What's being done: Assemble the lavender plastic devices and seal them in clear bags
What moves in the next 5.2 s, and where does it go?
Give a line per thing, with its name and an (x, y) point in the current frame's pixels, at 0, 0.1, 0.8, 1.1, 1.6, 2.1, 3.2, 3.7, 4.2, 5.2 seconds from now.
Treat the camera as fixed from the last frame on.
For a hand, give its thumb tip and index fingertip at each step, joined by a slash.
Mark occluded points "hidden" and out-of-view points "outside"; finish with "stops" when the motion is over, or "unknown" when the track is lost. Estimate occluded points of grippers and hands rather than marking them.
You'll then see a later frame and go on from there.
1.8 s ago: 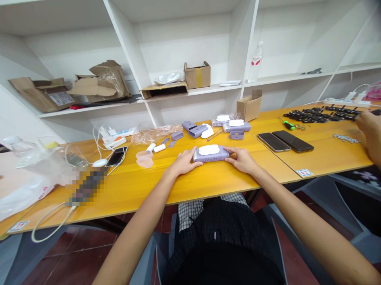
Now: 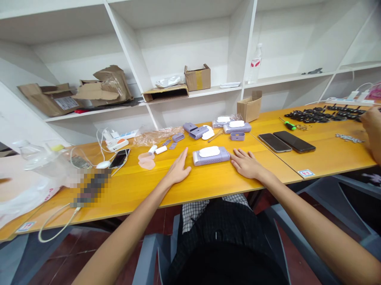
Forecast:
lavender device with white oval top: (211, 156) (211, 156) (204, 157) (202, 157) (205, 158) (208, 159) (211, 157) stops
clear plastic bag: (158, 136) (158, 136) (158, 136) (158, 136) (158, 136) (158, 136) (158, 136) (158, 136) (158, 136) (168, 158)
long metal coil spring: (215, 137) (215, 137) (215, 137) (215, 138) (215, 141) (223, 144) (225, 147) stops
left hand: (189, 168)/(188, 148) (190, 169)/(190, 149) (200, 168)/(198, 151) (198, 166)/(196, 151) (200, 168)/(199, 153) (201, 169)/(201, 153) (188, 162)/(189, 150) (190, 162)/(191, 155) unknown
right hand: (232, 160)/(228, 153) (232, 160)/(227, 151) (226, 154)/(218, 150) (211, 137)/(210, 128) (214, 140)/(210, 139) (230, 157)/(225, 156) (226, 166)/(224, 154) (226, 166)/(224, 154) (225, 166)/(224, 155) (223, 167)/(218, 156)

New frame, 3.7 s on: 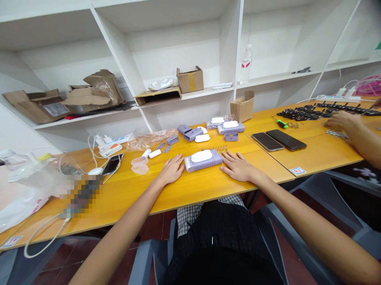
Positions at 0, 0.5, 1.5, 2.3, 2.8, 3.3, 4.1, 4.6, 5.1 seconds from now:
clear plastic bag: (152, 140) (152, 140) (160, 163) (174, 173) (176, 172) (176, 178) (168, 177) (180, 182) (177, 183)
right hand: (220, 168)/(218, 156) (220, 168)/(218, 156) (217, 170)/(211, 159) (192, 203)/(193, 203) (195, 202)/(196, 204) (214, 183)/(202, 182) (206, 200)/(187, 198) (207, 200)/(190, 201) (207, 201)/(187, 196)

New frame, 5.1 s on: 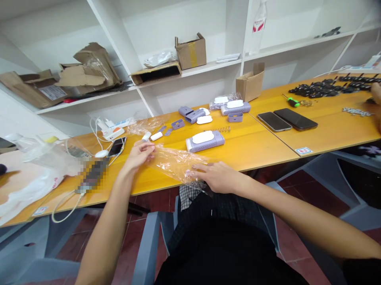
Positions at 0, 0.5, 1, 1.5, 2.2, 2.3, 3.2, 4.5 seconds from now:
lavender device with white oval top: (205, 141) (205, 141) (203, 140) (226, 127) (215, 149) (214, 149) (205, 144) (196, 150)
clear plastic bag: (177, 163) (179, 155) (186, 161) (185, 155) (180, 153) (180, 153) (166, 153) (166, 161)
left hand: (158, 146)/(154, 146) (162, 147)/(159, 142) (187, 179)/(194, 153) (189, 168)/(190, 145) (187, 160)/(186, 147) (186, 158)/(185, 147) (196, 147)/(193, 139) (204, 156)/(201, 134)
right hand: (207, 179)/(188, 175) (211, 172)/(192, 163) (213, 144)/(203, 124) (231, 140)/(231, 123) (224, 158)/(218, 141) (222, 159)/(215, 141) (211, 154)/(208, 137) (202, 153)/(198, 142)

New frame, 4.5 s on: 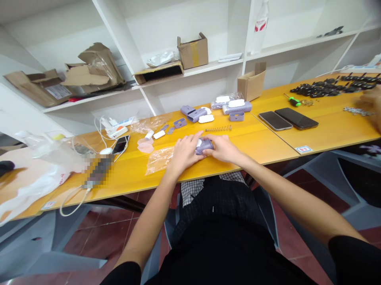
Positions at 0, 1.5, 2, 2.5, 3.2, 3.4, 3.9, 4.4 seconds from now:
lavender device with white oval top: (198, 148) (185, 155) (180, 161) (183, 163) (193, 155) (192, 153) stops
clear plastic bag: (169, 158) (187, 155) (186, 157) (188, 158) (195, 151) (193, 150) stops
left hand: (206, 154)/(203, 132) (186, 165)/(189, 147) (186, 160)/(182, 144) unknown
right hand: (204, 151)/(200, 140) (202, 158)/(205, 150) (219, 134)/(220, 129) (210, 141)/(220, 134) (213, 135)/(221, 129) (205, 129)/(210, 129) (209, 127)/(213, 125) (207, 127)/(209, 124)

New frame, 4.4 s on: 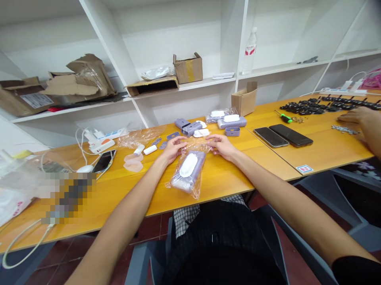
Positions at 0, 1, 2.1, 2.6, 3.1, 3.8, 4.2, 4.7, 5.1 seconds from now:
lavender device with white oval top: (188, 169) (189, 168) (187, 170) (187, 169) (187, 170) (186, 172) (188, 176) (189, 176) (191, 180)
clear plastic bag: (189, 168) (190, 166) (188, 168) (188, 167) (188, 168) (186, 170) (188, 174) (190, 174) (192, 177)
left hand: (189, 144)/(186, 141) (189, 144)/(183, 140) (188, 148)/(186, 141) (189, 144)/(186, 144) (189, 146)/(183, 139) (195, 150)/(190, 142) (198, 154)/(194, 143) (197, 153)/(190, 145) (194, 156)/(190, 148)
right hand: (205, 144)/(206, 140) (208, 150)/(210, 142) (203, 152)/(204, 145) (203, 151)/(207, 147) (204, 151)/(204, 148) (200, 151)/(203, 151) (199, 155)/(201, 156) (203, 154)/(205, 156) (209, 160)/(212, 162)

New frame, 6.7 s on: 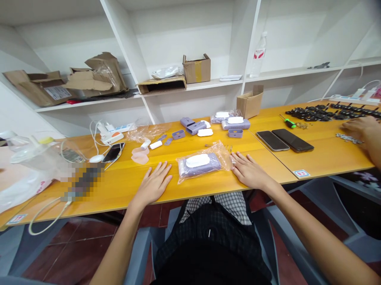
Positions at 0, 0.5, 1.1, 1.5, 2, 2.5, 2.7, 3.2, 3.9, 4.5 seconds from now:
lavender device with white oval top: (199, 165) (199, 165) (201, 166) (250, 160) (250, 156) (237, 141) (236, 135) (234, 131) stops
clear plastic bag: (204, 162) (204, 162) (204, 165) (255, 159) (256, 155) (241, 141) (239, 135) (238, 131) stops
long metal coil spring: (218, 145) (218, 145) (218, 145) (218, 145) (218, 145) (204, 140) stops
lavender plastic end cap: (235, 133) (235, 133) (235, 133) (235, 133) (236, 134) (209, 146) (199, 153) (203, 156) stops
left hand: (171, 177)/(172, 166) (171, 177)/(171, 166) (171, 177)/(171, 166) (210, 154)/(215, 143) (228, 134)/(231, 134) (203, 146)/(204, 147) (194, 154)/(195, 155) (199, 158)/(201, 157) (190, 163)/(193, 154) (187, 158)/(188, 149)
right hand: (233, 168)/(228, 158) (236, 161)/(230, 152) (205, 176)/(195, 159) (252, 169)/(244, 153) (252, 164)/(247, 145) (238, 148)/(235, 133) (236, 142)/(234, 127) (233, 140)/(232, 124) (220, 160)/(220, 151) (220, 160)/(220, 151)

